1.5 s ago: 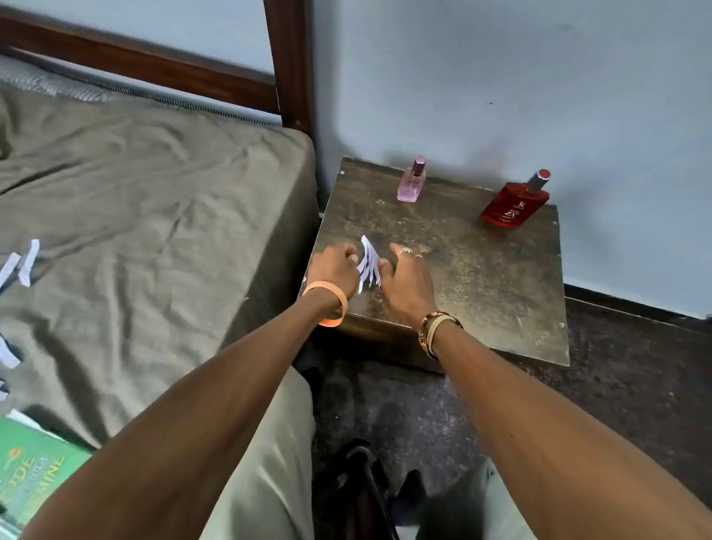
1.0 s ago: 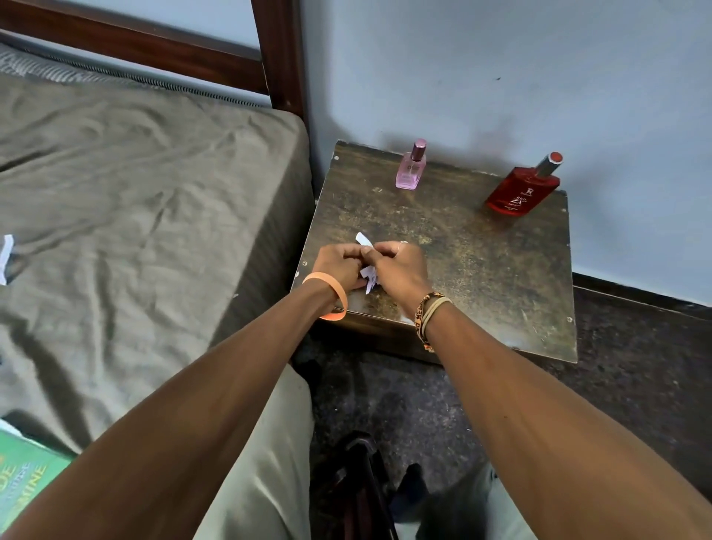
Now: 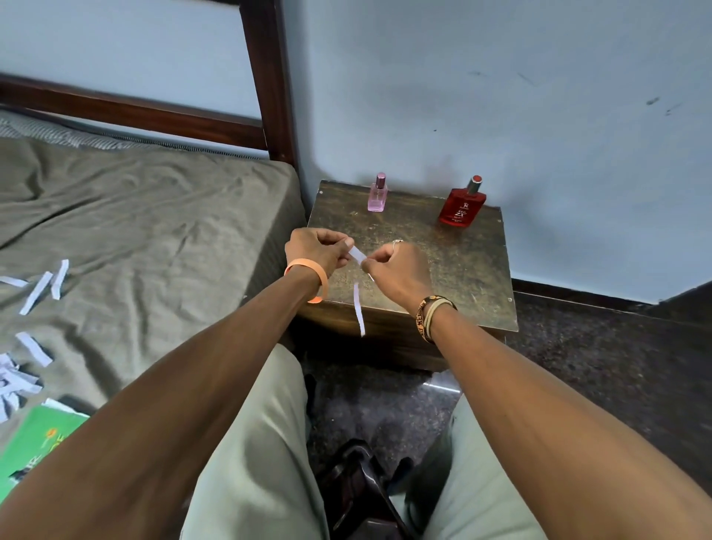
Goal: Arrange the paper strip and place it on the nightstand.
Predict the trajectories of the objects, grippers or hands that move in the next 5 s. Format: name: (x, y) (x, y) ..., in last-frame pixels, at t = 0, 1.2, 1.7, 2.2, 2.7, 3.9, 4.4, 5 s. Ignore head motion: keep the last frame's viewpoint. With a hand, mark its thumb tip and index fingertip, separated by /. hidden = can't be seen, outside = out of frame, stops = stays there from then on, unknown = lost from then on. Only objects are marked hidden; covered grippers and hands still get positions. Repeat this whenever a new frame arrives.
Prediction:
bunch of white paper strips: (360, 258) (365, 268) (368, 273) (356, 264) (364, 298) (336, 276) (330, 269) (342, 268)
left hand: (351, 241)/(348, 241) (353, 257)/(351, 256) (355, 256)/(351, 256) (345, 250)/(344, 250) (352, 268)/(350, 264) (332, 252)/(334, 254) (335, 246)/(338, 245) (326, 243)/(329, 245)
right hand: (364, 262)/(363, 267) (360, 275)/(368, 260) (371, 269)/(370, 258) (349, 269)/(357, 261) (348, 269)/(361, 282) (347, 251)/(344, 255) (351, 245)/(348, 248) (357, 246)/(355, 251)

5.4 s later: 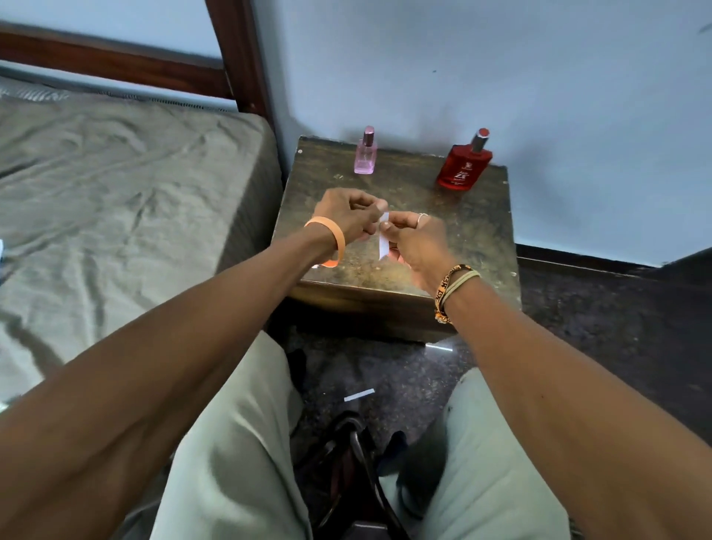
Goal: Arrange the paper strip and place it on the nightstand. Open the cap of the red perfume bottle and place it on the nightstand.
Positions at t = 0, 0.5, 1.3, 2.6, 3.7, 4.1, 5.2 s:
white paper strip: (384, 236) (457, 249) (430, 259) (414, 264) (418, 256) stops
red perfume bottle: (464, 167) (464, 167) (464, 167) (464, 167) (464, 167) (463, 171) (504, 261)
silver perfume cap with red top: (479, 139) (479, 139) (479, 139) (479, 139) (479, 139) (474, 147) (531, 237)
left hand: (384, 206)/(382, 210) (457, 222)/(459, 219) (433, 243)/(435, 236) (421, 248)/(417, 240) (436, 170)/(436, 148) (435, 179)/(455, 163) (485, 267)/(493, 230)
right hand: (380, 225)/(381, 219) (451, 273)/(464, 256) (418, 273)/(430, 265) (408, 271)/(418, 274) (457, 176)/(498, 146) (468, 172)/(483, 158) (514, 263)/(527, 249)

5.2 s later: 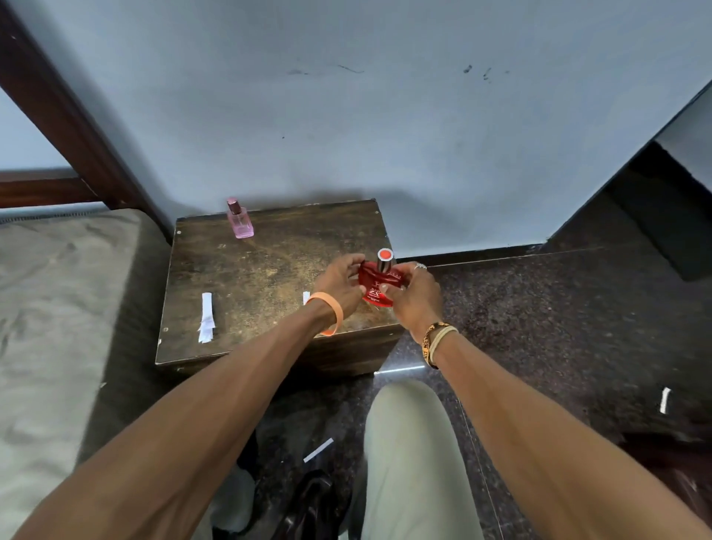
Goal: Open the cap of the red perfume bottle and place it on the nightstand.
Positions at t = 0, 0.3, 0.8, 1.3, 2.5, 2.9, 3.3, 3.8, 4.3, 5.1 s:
red perfume bottle: (379, 284) (375, 293) (371, 287) (368, 288) (373, 293) (374, 294) stops
silver perfume cap with red top: (385, 259) (378, 269) (374, 274) (372, 272) (374, 273) (374, 272) (370, 275) stops
left hand: (360, 295)/(361, 260) (357, 302)/(358, 268) (367, 288)/(363, 259) (377, 280)/(378, 262) (372, 285)/(376, 266) (375, 289)/(379, 274) (369, 292)/(376, 280) (370, 288)/(378, 267) (369, 286)/(379, 263) (369, 287)/(376, 268)
right hand: (383, 284)/(391, 269) (376, 294)/(384, 282) (362, 295)/(371, 292) (367, 292)/(370, 292) (362, 293)/(371, 290) (363, 292)/(372, 288) (359, 294)/(369, 292) (363, 296)/(370, 292) (359, 297)/(371, 294) (362, 302)/(371, 301)

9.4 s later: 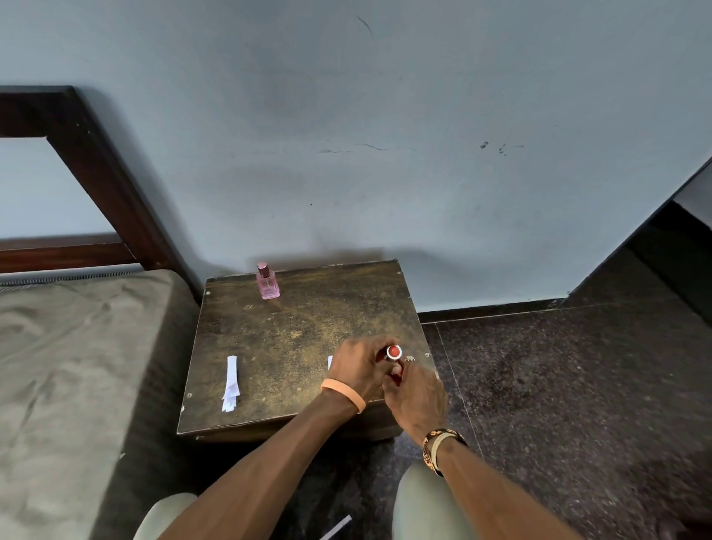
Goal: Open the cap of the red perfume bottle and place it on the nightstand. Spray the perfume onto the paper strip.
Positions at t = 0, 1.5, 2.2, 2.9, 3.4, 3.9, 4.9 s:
red perfume bottle: (395, 372) (396, 370) (381, 368) stops
silver perfume cap with red top: (394, 353) (394, 352) (369, 326) (249, 314) (237, 327) stops
left hand: (393, 357)/(397, 342) (394, 361)/(397, 335) (379, 340)/(369, 315) (256, 324)/(250, 310) (241, 331)/(240, 322) (232, 330)/(218, 301) (333, 363)/(335, 364)
right hand: (381, 371)/(394, 373) (388, 370)/(394, 370) (384, 354)/(391, 316) (252, 313)/(243, 304) (241, 329)/(230, 324) (273, 322)/(270, 310) (336, 364)/(336, 346)

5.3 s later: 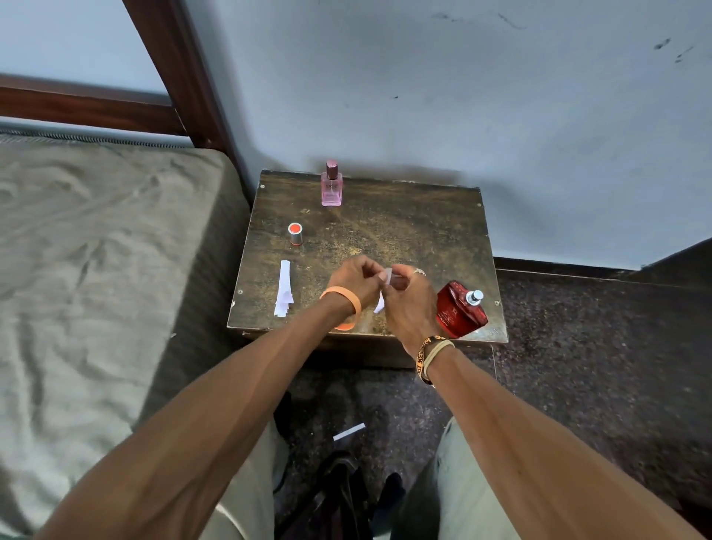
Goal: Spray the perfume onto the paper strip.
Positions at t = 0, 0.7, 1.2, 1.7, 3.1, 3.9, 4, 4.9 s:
white paper strip: (383, 292) (432, 278) (425, 296) (430, 274) (536, 301) (486, 274) (485, 283) (449, 280)
red perfume bottle: (459, 311) (459, 311) (452, 300) (487, 259) outside (562, 431) (530, 387) (489, 374)
left hand: (383, 275)/(382, 276) (435, 261)/(434, 266) (430, 275)/(429, 279) (433, 242)/(438, 243) (493, 171)/(491, 175) (471, 175)/(455, 151) (469, 183)/(453, 159) (445, 186)/(439, 167)
right hand: (383, 280)/(387, 267) (438, 283)/(482, 244) (452, 300)/(462, 285) (479, 240)/(500, 208) unknown

